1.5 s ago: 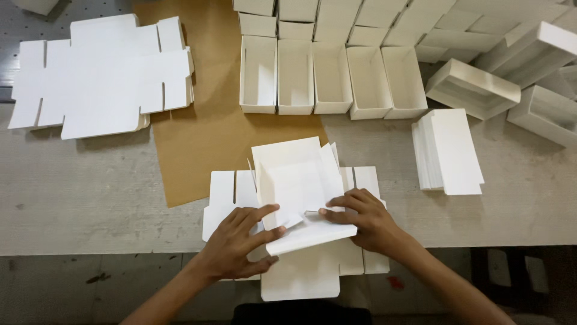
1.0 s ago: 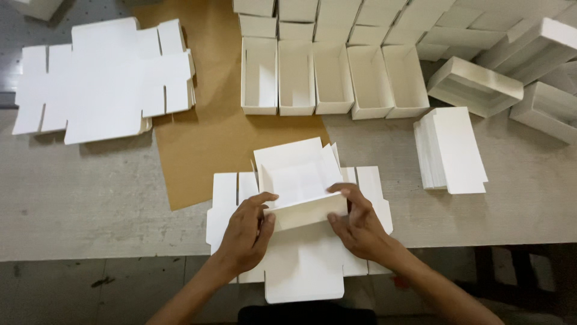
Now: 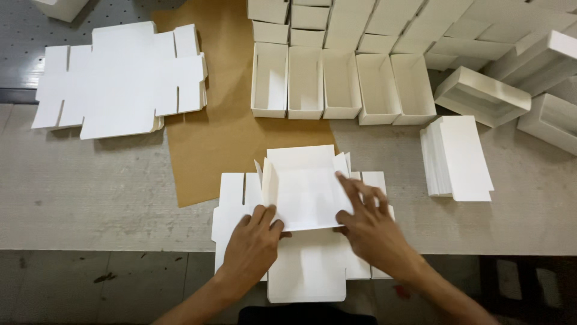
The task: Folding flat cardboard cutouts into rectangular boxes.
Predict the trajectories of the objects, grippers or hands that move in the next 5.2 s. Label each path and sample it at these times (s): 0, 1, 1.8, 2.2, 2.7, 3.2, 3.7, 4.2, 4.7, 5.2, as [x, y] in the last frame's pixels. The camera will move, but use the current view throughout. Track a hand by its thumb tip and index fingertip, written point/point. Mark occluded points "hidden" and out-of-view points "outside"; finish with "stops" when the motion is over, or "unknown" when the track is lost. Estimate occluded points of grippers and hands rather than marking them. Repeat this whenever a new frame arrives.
white folded cardboard box: [304, 188] [305, 190] [299, 201] [298, 201] [304, 203] [304, 203] [304, 202] [304, 202] [312, 197] [307, 211]
left hand: [285, 228]/[275, 228] [271, 220]/[276, 221] [290, 249]/[287, 237] [290, 251]/[289, 239] [294, 257]/[296, 248] [315, 274]/[307, 237] [307, 264]/[298, 254] [303, 256]/[290, 257] [253, 233]/[271, 222] [269, 247]/[272, 247]
right hand: [342, 230]/[345, 229] [312, 241]/[319, 236] [308, 261]/[318, 248] [306, 255]/[314, 249] [316, 256]/[317, 246] [319, 250]/[322, 242] [319, 250]/[320, 241] [327, 244]/[318, 241] [327, 265]/[332, 241] [313, 262]/[311, 253]

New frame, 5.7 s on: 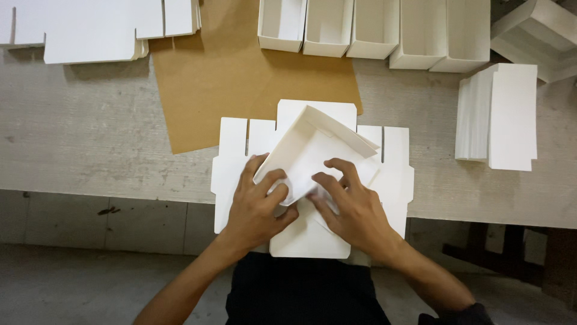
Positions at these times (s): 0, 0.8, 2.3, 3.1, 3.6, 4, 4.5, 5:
white folded cardboard box: [316, 158] [315, 185] [316, 188] [315, 168] [313, 168] [315, 167] [317, 168] [307, 183]
left hand: [295, 198]/[282, 199] [290, 199]/[277, 196] [282, 243]/[299, 196] [282, 195]/[293, 180] [281, 211]/[284, 182] [285, 200]/[289, 184] [294, 196]/[279, 190] [264, 187]/[263, 179]
right hand: [315, 195]/[313, 176] [338, 194]/[357, 182] [364, 258]/[331, 192] [357, 177]/[348, 149] [341, 185]/[350, 167] [341, 188]/[348, 163] [335, 190]/[356, 182] [330, 226]/[334, 213]

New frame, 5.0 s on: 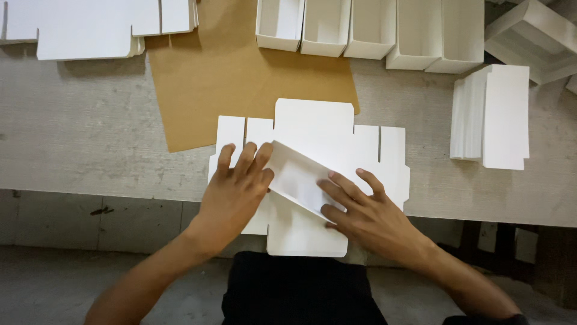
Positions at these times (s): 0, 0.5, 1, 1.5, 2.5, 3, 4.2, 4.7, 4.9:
white folded cardboard box: [305, 181] [301, 176] [301, 179] [300, 176] [321, 175] [321, 174] [323, 172] [389, 172] [399, 175]
white rectangular insert card: [506, 116] [506, 116] [506, 116] [506, 116] [506, 116] [506, 116] [506, 116] [482, 132] [498, 139]
white rectangular insert card: hidden hidden hidden hidden hidden hidden hidden [479, 135] [494, 139]
left hand: [261, 185]/[260, 177] [300, 201]/[300, 197] [293, 207]/[301, 196] [295, 206]/[291, 199] [303, 217]/[296, 204] [316, 218]/[296, 211] [307, 202]/[307, 179] [368, 198]/[369, 175] [375, 200]/[379, 177]
right hand: [327, 223]/[331, 211] [310, 230]/[318, 204] [309, 232]/[322, 220] [308, 222]/[322, 218] [315, 210]/[319, 203] [318, 209]/[321, 199] [391, 192]/[404, 160] [491, 173]/[479, 158] [509, 183]/[497, 179]

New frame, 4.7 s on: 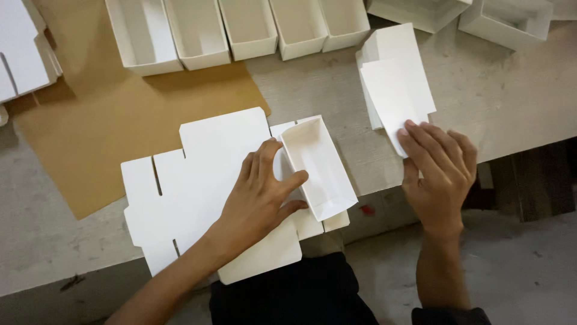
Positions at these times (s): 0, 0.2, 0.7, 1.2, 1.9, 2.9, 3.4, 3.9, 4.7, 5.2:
white folded cardboard box: [318, 168] [330, 167] [321, 173] [239, 196] [235, 196] [257, 192] [300, 126] outside outside [349, 10]
flat white cardboard cutout: [239, 194] [239, 194] [239, 194] [239, 194] [239, 194] [239, 194] [239, 194] [251, 191] [248, 191] [240, 192]
white rectangular insert card: [397, 104] [415, 106] [427, 97] [365, 165] [245, 195] [261, 195] hidden hidden hidden hidden
white rectangular insert card: [393, 108] [410, 108] [418, 111] [417, 106] stops
left hand: [306, 199]/[298, 177] [314, 199]/[309, 176] [306, 203]/[300, 178] [243, 226]/[232, 203] [201, 156]/[216, 152] [231, 148]/[225, 153] [198, 152]/[179, 116] [254, 279]/[263, 231] [254, 276]/[259, 260] [258, 279]/[251, 268]
right hand: [414, 144]/[398, 132] [435, 149]/[422, 148] [413, 142]/[429, 144] [390, 210]/[397, 211] [274, 213]/[244, 210] [297, 240]/[274, 227] [355, 191]/[312, 171] [368, 32]/[366, 15] [363, 36]/[366, 27] [300, 265]/[266, 209]

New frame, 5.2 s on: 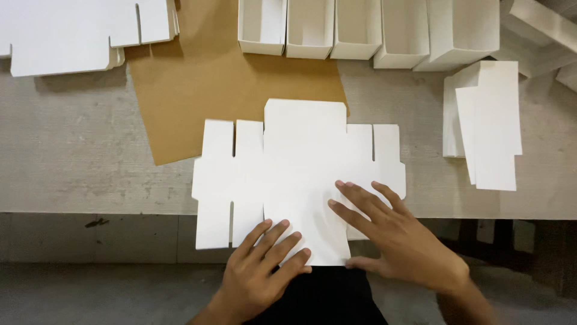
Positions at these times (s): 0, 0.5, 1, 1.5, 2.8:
left hand: [313, 266]/[306, 255] [310, 289]/[313, 249] [268, 216]/[268, 204] [283, 195]/[272, 175] [266, 233]/[271, 225]
right hand: [343, 265]/[328, 203] [352, 214]/[335, 194] [347, 213]/[334, 199] [309, 193]/[319, 170] [356, 220]/[339, 217]

